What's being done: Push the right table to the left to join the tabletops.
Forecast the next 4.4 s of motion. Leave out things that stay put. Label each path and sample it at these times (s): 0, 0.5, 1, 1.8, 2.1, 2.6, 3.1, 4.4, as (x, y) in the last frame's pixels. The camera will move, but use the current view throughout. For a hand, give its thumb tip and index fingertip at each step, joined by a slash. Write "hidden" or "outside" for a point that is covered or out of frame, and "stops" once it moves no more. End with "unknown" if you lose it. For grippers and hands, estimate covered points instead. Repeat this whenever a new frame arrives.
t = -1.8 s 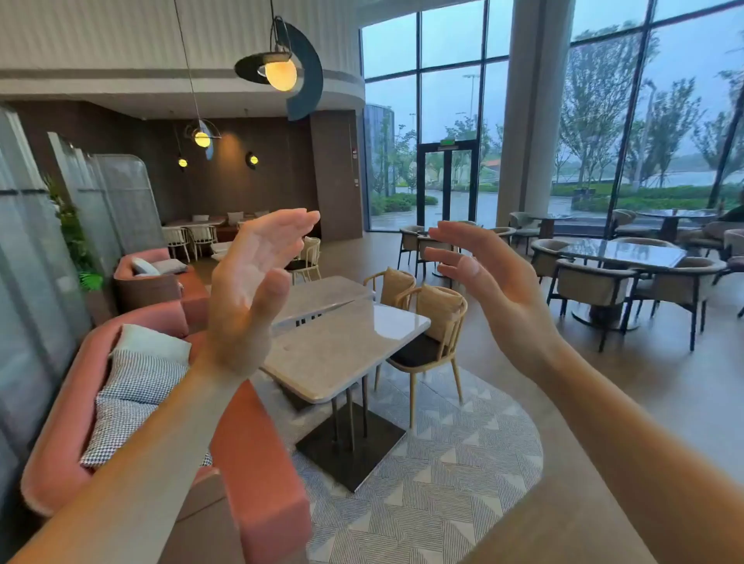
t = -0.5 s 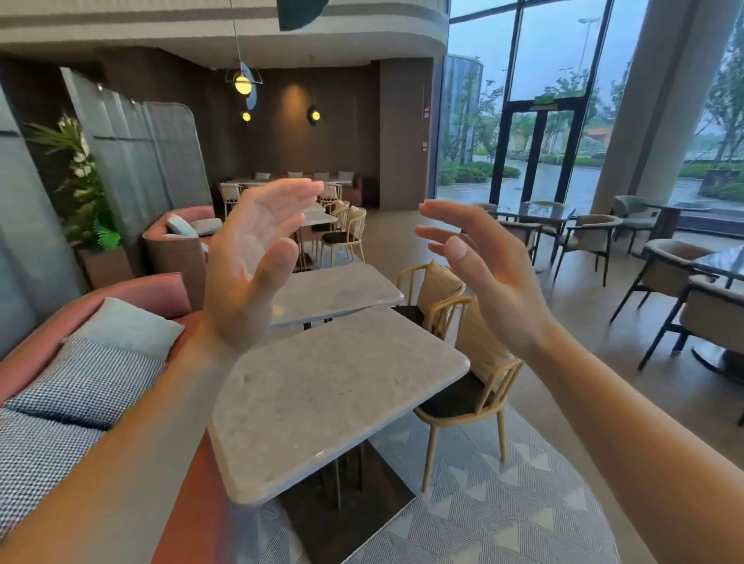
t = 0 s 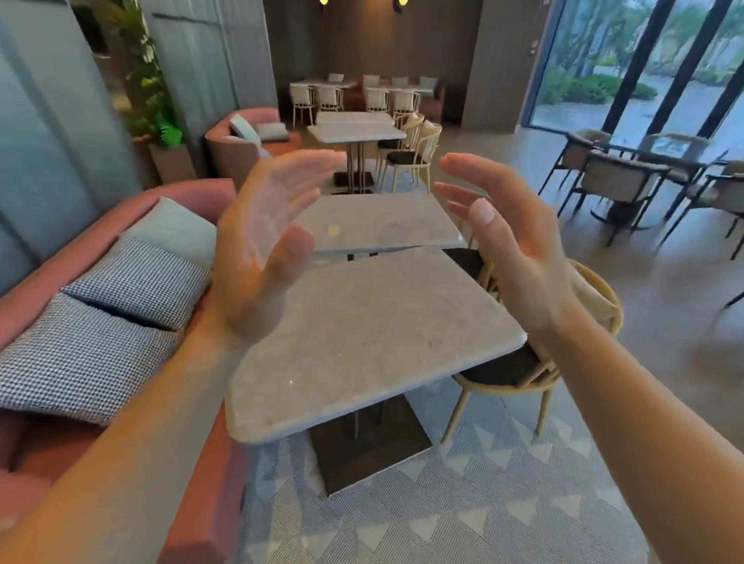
gray marble pedestal table: (370, 331) (370, 331) (370, 331) (353, 332) (354, 331) (354, 326) (351, 324) (342, 316)
left hand: (314, 207)/(338, 151) (329, 311)/(337, 283) (361, 383)/(349, 353) (368, 406)/(339, 366) (365, 405)/(339, 366) (359, 399)/(334, 359) (355, 398)/(331, 357) (336, 387)/(320, 347)
right hand: (462, 195)/(443, 161) (376, 293)/(370, 277) (367, 366)/(366, 350) (367, 402)/(366, 362) (369, 402)/(365, 360) (361, 396)/(359, 355) (357, 393)/(357, 353) (340, 382)/(346, 344)

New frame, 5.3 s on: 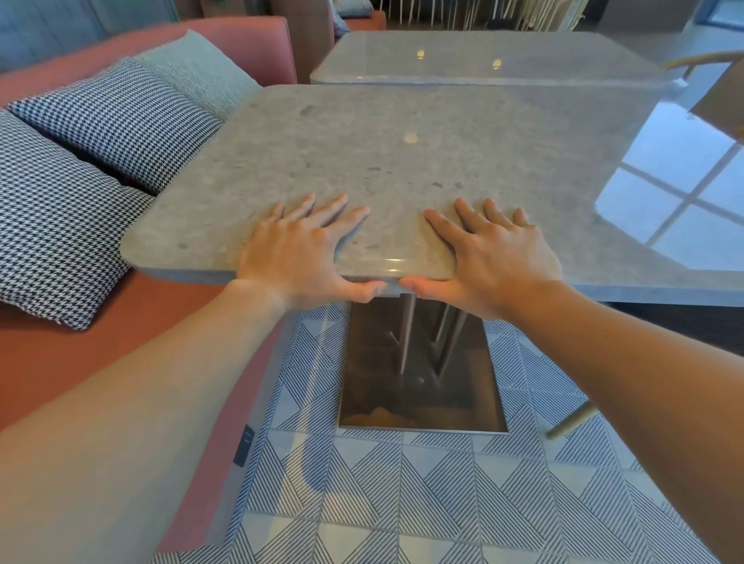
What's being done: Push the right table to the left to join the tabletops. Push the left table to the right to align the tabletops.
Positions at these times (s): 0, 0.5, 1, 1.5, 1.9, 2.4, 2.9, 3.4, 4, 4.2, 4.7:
gray marble pedestal table: (430, 169) (428, 164) (422, 160) (423, 160) (442, 160) (430, 165) (448, 163) (450, 165) stops
left hand: (389, 287)/(369, 199) (379, 279)/(363, 195) (369, 269)/(356, 189) (371, 266)/(355, 188) (411, 291)/(397, 216) outside/(710, 223) outside/(714, 209) outside/(709, 213) outside outside unknown
right hand: (400, 279)/(427, 206) (390, 269)/(419, 200) (378, 263)/(412, 196) (378, 259)/(413, 197) (442, 269)/(469, 219) outside/(741, 239) outside/(719, 217) outside/(715, 225) outside outside unknown

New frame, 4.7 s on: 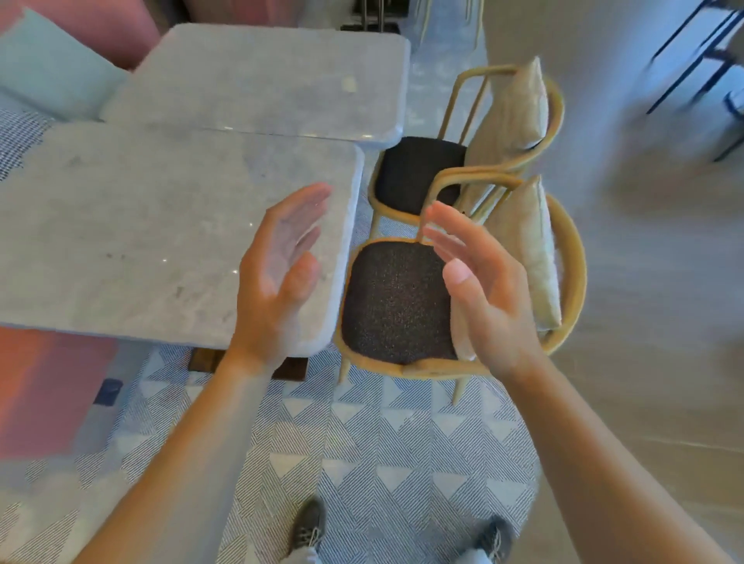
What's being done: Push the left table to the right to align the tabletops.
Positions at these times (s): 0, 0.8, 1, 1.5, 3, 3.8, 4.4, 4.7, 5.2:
gray marble pedestal table: (169, 227) (169, 227) (169, 227) (169, 227) (212, 226) (223, 225) (240, 220) (249, 217) (272, 213)
left hand: (316, 239)/(319, 184) (690, 5)/(542, 10) outside outside (328, 247)/(327, 255) (321, 244)/(316, 245) (329, 239)/(326, 245) (334, 240)/(329, 247) (350, 241)/(341, 252)
right hand: (443, 253)/(429, 209) (667, 38)/(583, 28) outside outside (343, 168)/(338, 193) (333, 184)/(328, 193) (340, 184)/(338, 191) (345, 184)/(340, 193) (358, 186)/(352, 194)

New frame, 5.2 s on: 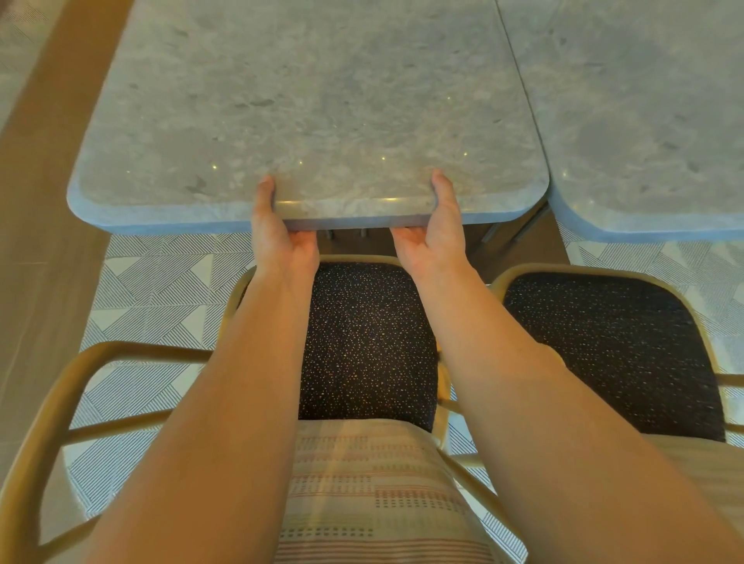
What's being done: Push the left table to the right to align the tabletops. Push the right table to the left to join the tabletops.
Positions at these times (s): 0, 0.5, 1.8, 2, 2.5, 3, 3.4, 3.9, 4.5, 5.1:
right hand: (422, 170)/(416, 175) (423, 183)/(418, 191) outside/(653, 175) unknown

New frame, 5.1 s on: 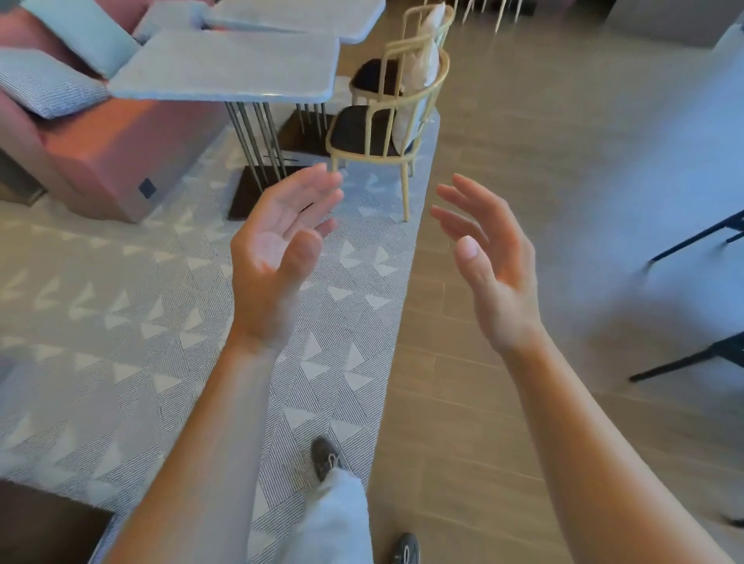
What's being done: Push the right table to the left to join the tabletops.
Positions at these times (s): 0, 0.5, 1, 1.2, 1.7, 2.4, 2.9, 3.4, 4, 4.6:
gray marble pedestal table: (232, 64) (232, 64) (232, 64) (232, 64) (232, 64) (232, 64) (232, 64) (232, 64) (223, 79) (225, 68)
left hand: (311, 216)/(322, 165) (229, 11)/(242, 9) outside outside outside outside outside (128, 0)/(142, 6) (184, 90)/(194, 77) (191, 96)/(194, 76)
right hand: (459, 225)/(452, 184) (335, 42)/(351, 50) outside outside outside outside outside (148, 7)/(165, 10) (187, 92)/(205, 81) (191, 95)/(205, 78)

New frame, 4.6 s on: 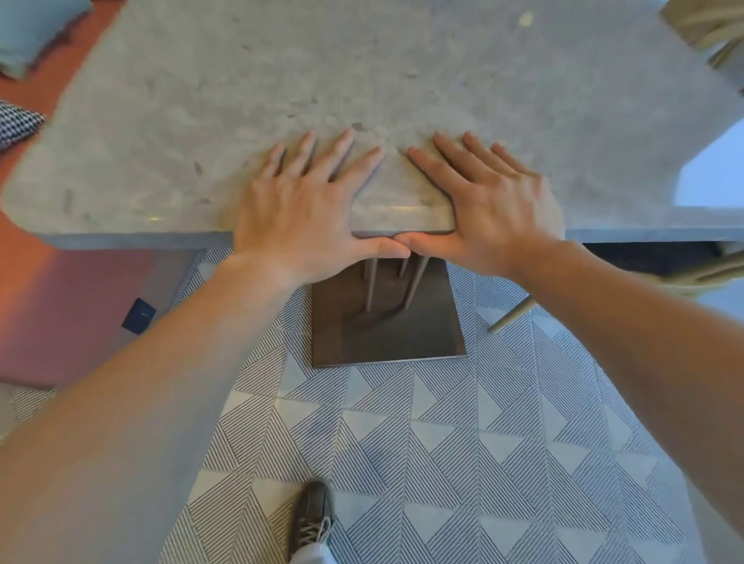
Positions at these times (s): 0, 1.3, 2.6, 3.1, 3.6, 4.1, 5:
gray marble pedestal table: (401, 84) (396, 73) (399, 72) (399, 74) (399, 68) (394, 64) (385, 57)
left hand: (415, 251)/(380, 139) (381, 223)/(358, 121) (345, 191)/(338, 96) (344, 192)/(339, 98) (320, 175)/(321, 81) (309, 163)/(313, 74) (298, 156)/(302, 69)
right hand: (396, 236)/(415, 147) (365, 214)/(388, 134) (336, 187)/(369, 114) (333, 187)/(366, 111) (309, 165)/(347, 94) (300, 160)/(339, 89) (285, 147)/(331, 82)

